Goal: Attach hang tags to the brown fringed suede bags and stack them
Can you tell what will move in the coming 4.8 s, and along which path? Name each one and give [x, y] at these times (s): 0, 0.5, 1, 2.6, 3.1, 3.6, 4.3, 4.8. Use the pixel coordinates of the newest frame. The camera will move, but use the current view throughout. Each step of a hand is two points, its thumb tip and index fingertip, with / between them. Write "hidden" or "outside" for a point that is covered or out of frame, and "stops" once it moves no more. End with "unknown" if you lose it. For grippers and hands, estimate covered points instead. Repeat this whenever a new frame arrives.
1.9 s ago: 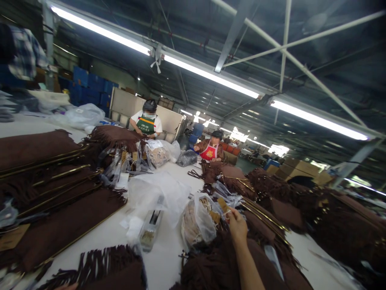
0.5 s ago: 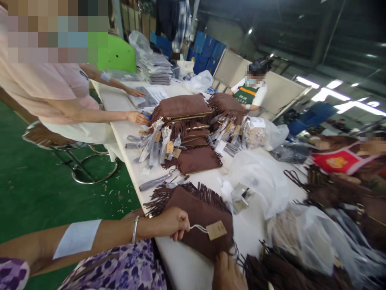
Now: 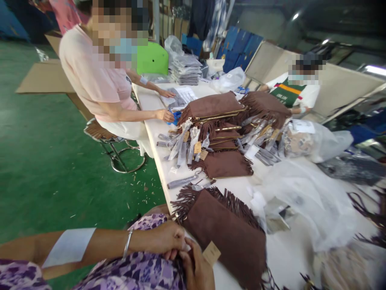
brown fringed suede bag: [224, 235] [226, 233] [226, 233] [192, 229] [217, 241] [233, 240] [226, 239] [225, 237]
kraft hang tag with white string: [211, 254] hidden hidden hidden hidden outside outside [206, 282]
left hand: [186, 249]/[180, 255] [185, 220]/[186, 217] [176, 227]/[178, 224] [173, 238]/[186, 220] [211, 217]/[214, 220] [210, 212]/[212, 207] [191, 224]/[183, 226] [187, 219]/[187, 224]
right hand: [185, 251]/[183, 242] [197, 237]/[195, 237] [197, 237]/[195, 237] unknown

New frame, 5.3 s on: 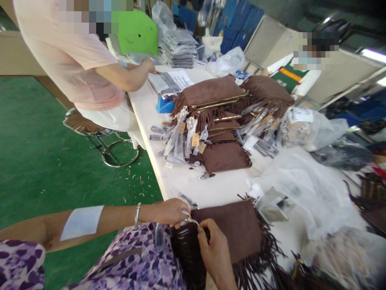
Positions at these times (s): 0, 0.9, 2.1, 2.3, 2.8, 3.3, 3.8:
kraft hang tag with white string: [210, 282] [209, 282] [213, 268] [217, 264] [225, 256] stops
left hand: [188, 219]/[187, 224] [189, 219]/[187, 225] [191, 215]/[188, 223] [191, 215]/[187, 223] [191, 197]/[197, 193] [193, 211]/[190, 217] [189, 218]/[184, 223]
right hand: [201, 228]/[200, 233] [199, 229]/[196, 233] [194, 234]/[190, 219] [198, 232]/[190, 219] [198, 216]/[195, 216] [198, 216]/[195, 216] [197, 220]/[193, 219]

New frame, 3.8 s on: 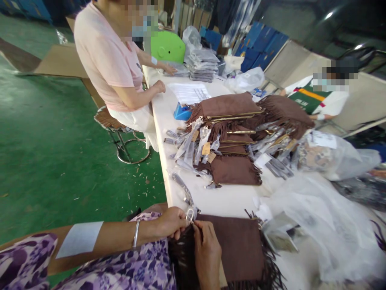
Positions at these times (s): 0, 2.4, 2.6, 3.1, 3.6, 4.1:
kraft hang tag with white string: [222, 275] [204, 244] [203, 243] [202, 241] [201, 240] [198, 234]
left hand: [190, 224]/[185, 228] [176, 221]/[173, 224] [185, 229]/[181, 225] [179, 233]/[177, 231] [178, 232]/[176, 231] [180, 228]/[178, 231]
right hand: [198, 228]/[194, 226] [185, 232]/[179, 236] [185, 233]/[179, 235] [184, 232]/[178, 241] [182, 232]/[177, 239] [179, 233]/[174, 244]

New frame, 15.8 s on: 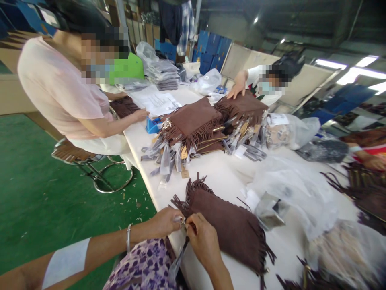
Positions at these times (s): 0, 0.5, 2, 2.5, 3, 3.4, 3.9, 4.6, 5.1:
brown fringed suede bag: [228, 227] [227, 227] hidden [194, 194] [224, 217] [228, 225] stops
kraft hang tag with white string: [188, 228] [187, 228] hidden hidden [190, 234] [200, 248] [203, 247] [201, 250] [200, 252]

